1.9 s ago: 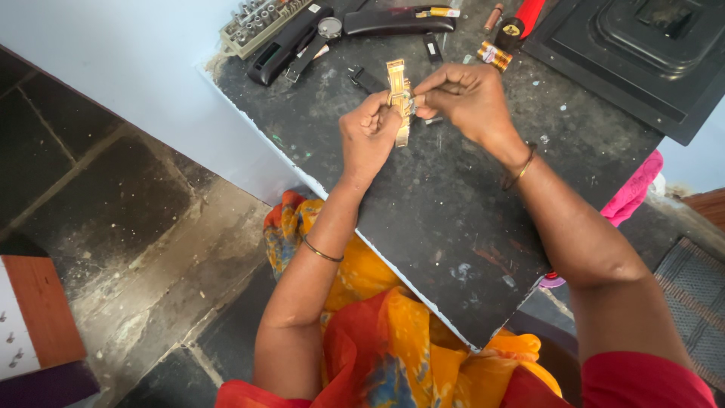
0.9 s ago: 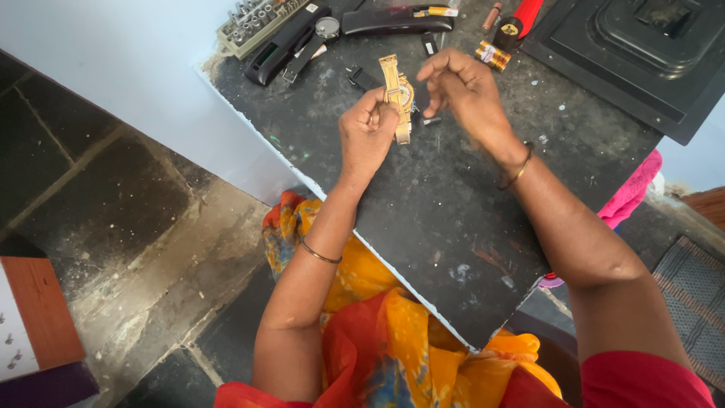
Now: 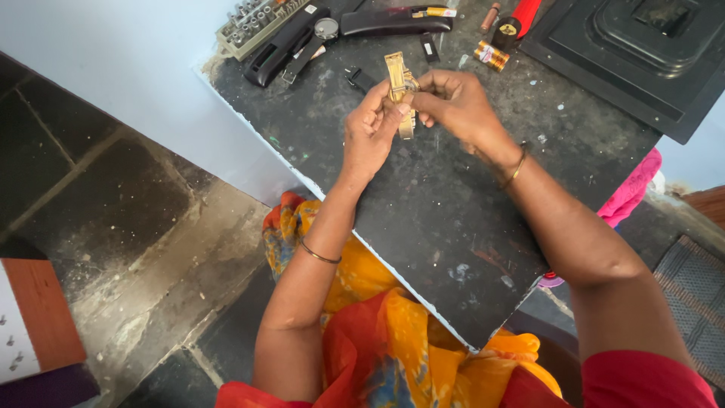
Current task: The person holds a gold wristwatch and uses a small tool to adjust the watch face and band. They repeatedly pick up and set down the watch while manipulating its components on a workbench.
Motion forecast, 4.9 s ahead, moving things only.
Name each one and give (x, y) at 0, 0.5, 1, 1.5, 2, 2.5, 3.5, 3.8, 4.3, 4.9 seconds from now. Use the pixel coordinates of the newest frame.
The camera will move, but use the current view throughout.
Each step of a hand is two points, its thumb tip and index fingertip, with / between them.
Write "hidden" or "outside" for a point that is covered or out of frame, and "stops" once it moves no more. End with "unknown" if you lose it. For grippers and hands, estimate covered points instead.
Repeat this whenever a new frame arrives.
right hand: (412, 100)/(411, 98) (430, 89)/(428, 68) (421, 92)/(417, 84) (420, 93)/(416, 84) (420, 93)/(416, 84) (418, 93)/(416, 85) (424, 99)/(422, 91) stops

